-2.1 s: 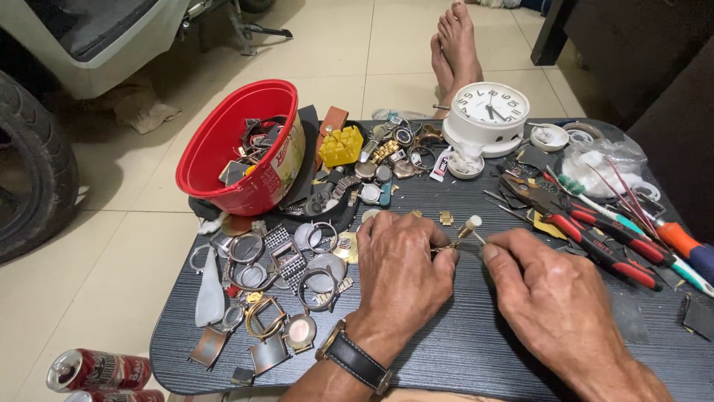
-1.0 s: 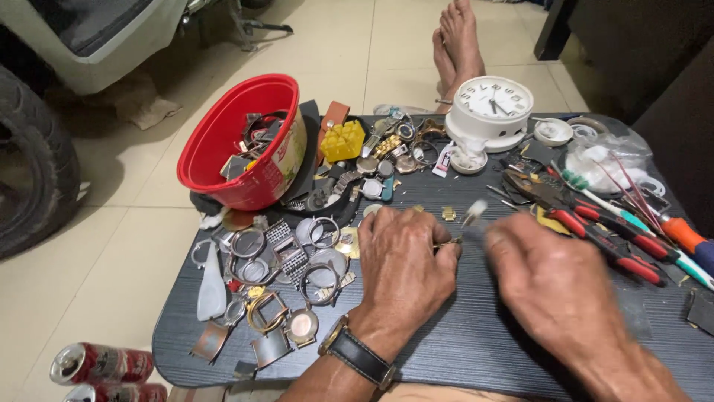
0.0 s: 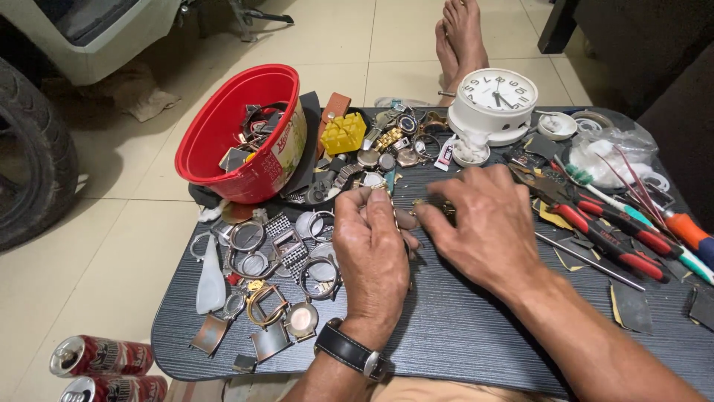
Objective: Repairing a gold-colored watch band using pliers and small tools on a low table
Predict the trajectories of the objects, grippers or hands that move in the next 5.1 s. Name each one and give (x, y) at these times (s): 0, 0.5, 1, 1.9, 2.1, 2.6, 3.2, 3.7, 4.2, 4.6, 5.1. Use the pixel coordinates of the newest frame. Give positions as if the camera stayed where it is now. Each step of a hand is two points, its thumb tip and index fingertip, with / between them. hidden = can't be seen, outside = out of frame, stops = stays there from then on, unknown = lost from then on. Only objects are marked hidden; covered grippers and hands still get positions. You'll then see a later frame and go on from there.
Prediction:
gold watch with black dial and link band: (399, 229) (411, 247) (409, 228) (412, 204) (426, 222) (440, 221) (405, 240) (396, 236) stops
left hand: (380, 195)/(385, 196) (383, 193)/(390, 195) (394, 196)/(402, 191) (365, 171)/(365, 151) (399, 195)/(397, 181) (437, 235)/(438, 247) (400, 199)/(412, 205) (382, 197)/(390, 199) stops
right hand: (422, 207)/(435, 193) (443, 201)/(444, 184) (467, 205)/(459, 196) (453, 221)/(461, 190) (473, 209)/(479, 189) (459, 217)/(453, 199) (457, 196)/(444, 194) (446, 273)/(444, 250) (447, 243)/(452, 213) (449, 216)/(454, 213) (454, 222)/(450, 205)

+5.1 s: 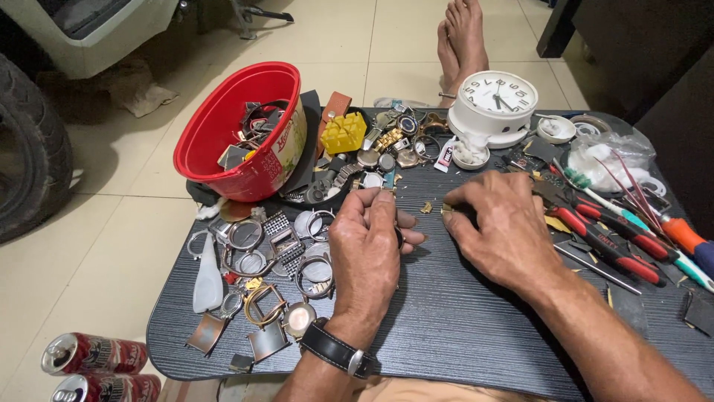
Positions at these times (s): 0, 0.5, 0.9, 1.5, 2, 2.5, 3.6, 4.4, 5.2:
gold watch with black dial and link band: (398, 237) (399, 237) (399, 237) (405, 234) (423, 225) (432, 230) (428, 227) (418, 265) (425, 257)
small gold band link: (426, 208) (426, 208) (426, 208) (437, 190) (447, 175) (434, 199) hidden hidden hidden
left hand: (382, 198)/(392, 199) (385, 198)/(396, 203) (383, 198)/(396, 200) (395, 200)/(405, 203) (410, 206)/(424, 214) (420, 212)/(434, 219) (420, 212)/(423, 205) (408, 217)/(420, 224) (410, 208)/(407, 214)
right hand: (453, 222)/(449, 204) (467, 193)/(463, 181) (471, 214)/(464, 203) (430, 209)/(440, 200) (450, 186)/(454, 170) (437, 207)/(441, 191) (436, 215)/(434, 214) (438, 220)/(434, 223) (443, 215)/(439, 222)

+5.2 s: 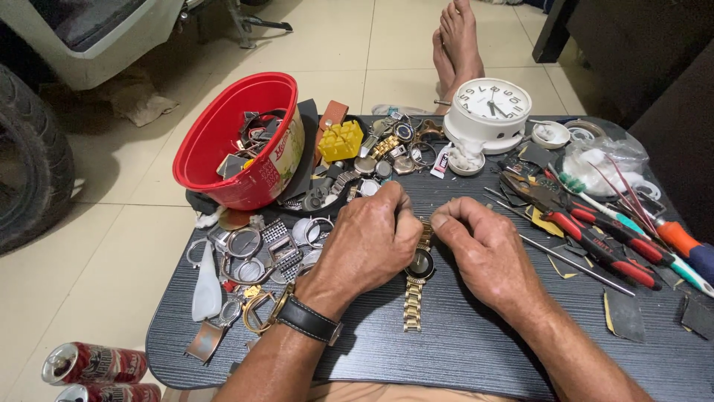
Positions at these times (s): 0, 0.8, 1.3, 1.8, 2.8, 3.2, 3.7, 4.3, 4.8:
gold watch with black dial and link band: (419, 264) (417, 268) (418, 255) (423, 255) (430, 256) (431, 251) (431, 244) (429, 220) hidden
pliers with red and black handles: (568, 216) (568, 216) (568, 216) (568, 216) (568, 216) (557, 187) (560, 184) (530, 225) (519, 269)
left hand: (404, 215)/(401, 220) (401, 210)/(415, 222) (409, 202)/(426, 214) (435, 207)/(426, 212) (436, 219)/(429, 194) (436, 213)/(435, 200) (431, 206)/(433, 192) (428, 187)/(432, 177) (434, 195)/(430, 177)
right hand: (437, 221)/(433, 228) (432, 225)/(428, 229) (439, 215)/(427, 217) (443, 210)/(436, 203) (506, 217)/(510, 211) (541, 206)/(571, 186) (539, 211)/(551, 176) (535, 219)/(510, 210) (522, 277)/(474, 253)

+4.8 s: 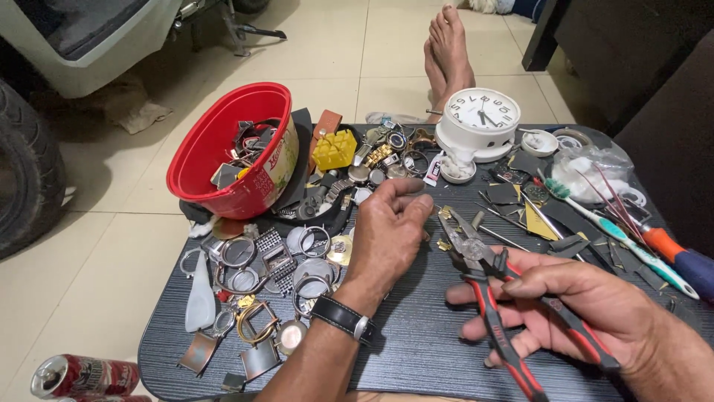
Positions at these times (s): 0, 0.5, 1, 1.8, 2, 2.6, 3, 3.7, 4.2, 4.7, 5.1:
left hand: (428, 205)/(424, 187) (430, 212)/(428, 194) (433, 213)/(429, 193) (428, 220)/(424, 194) (430, 220)/(423, 195) (427, 217)/(421, 194) stops
right hand: (514, 286)/(468, 262) (518, 286)/(473, 264) (518, 287)/(472, 265) (504, 292)/(477, 271) (501, 294)/(475, 273) (497, 292)/(476, 274) (494, 292)/(475, 277) (492, 297)/(467, 275) (489, 295)/(476, 284) stops

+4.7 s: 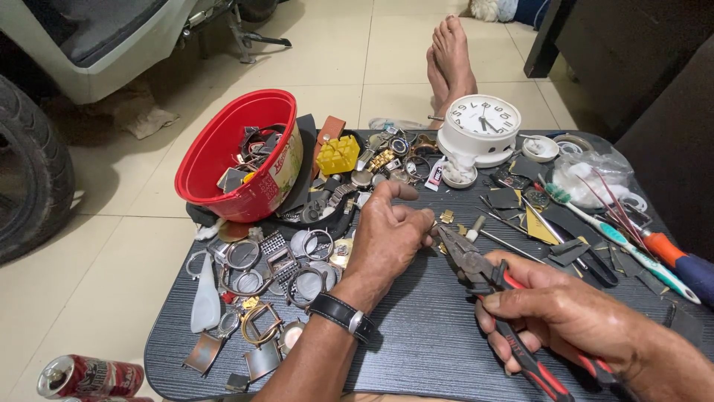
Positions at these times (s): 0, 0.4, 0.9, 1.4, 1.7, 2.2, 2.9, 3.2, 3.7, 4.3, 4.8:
gold watch with black dial and link band: hidden hidden (426, 220) (417, 220) (417, 220) (422, 233) (430, 252) (440, 238) (442, 238) (442, 244) (442, 246)
pliers with red and black handles: (502, 293) (502, 294) (516, 301) (559, 219) (551, 220) (561, 231) stops
left hand: (426, 219)/(418, 198) (427, 218)/(418, 198) (423, 208)/(420, 204) (432, 232)/(424, 202) (433, 229)/(432, 207) (413, 206)/(418, 201) (426, 228)/(430, 228) (436, 232)/(440, 231) (436, 235)/(441, 243) (432, 234)/(443, 243) (436, 235)/(446, 246)
right hand: (489, 300)/(472, 286) (490, 300)/(476, 285) (522, 301)/(487, 277) (543, 239)/(567, 201) (543, 232)/(557, 198) (493, 242)/(494, 235) (483, 201)/(485, 209) (472, 225)/(469, 192) (451, 229)/(447, 220) (455, 233)/(442, 214) (460, 236)/(449, 226)

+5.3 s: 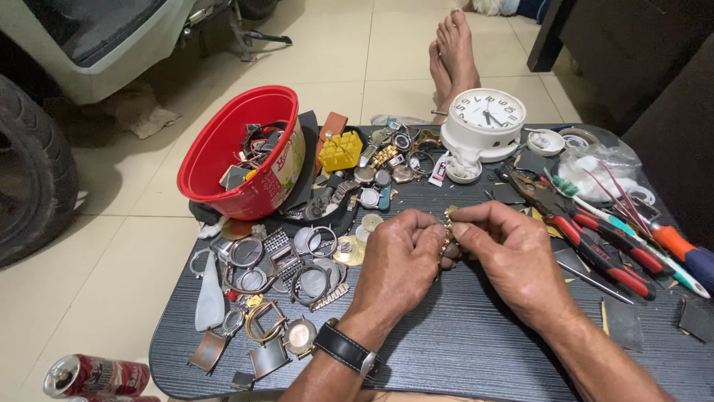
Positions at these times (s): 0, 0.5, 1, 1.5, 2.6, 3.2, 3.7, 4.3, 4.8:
gold watch with black dial and link band: (445, 240) (445, 242) (439, 256) (438, 234) (449, 246) (451, 251) (452, 245) (442, 247) (437, 260)
left hand: (439, 234)/(446, 238) (436, 232)/(445, 239) (443, 237)/(445, 233) (431, 239)/(424, 245) (435, 246)/(441, 249) (442, 251)/(444, 257) (441, 245)/(443, 252) (437, 238)/(442, 237) (433, 234)/(433, 252)
right hand: (459, 234)/(451, 224) (463, 235)/(453, 224) (461, 240)/(455, 228) (492, 232)/(491, 216) (464, 247)/(456, 247) (465, 246)/(458, 255) (466, 238)/(456, 243) (477, 240)/(454, 234) (453, 251)/(452, 263)

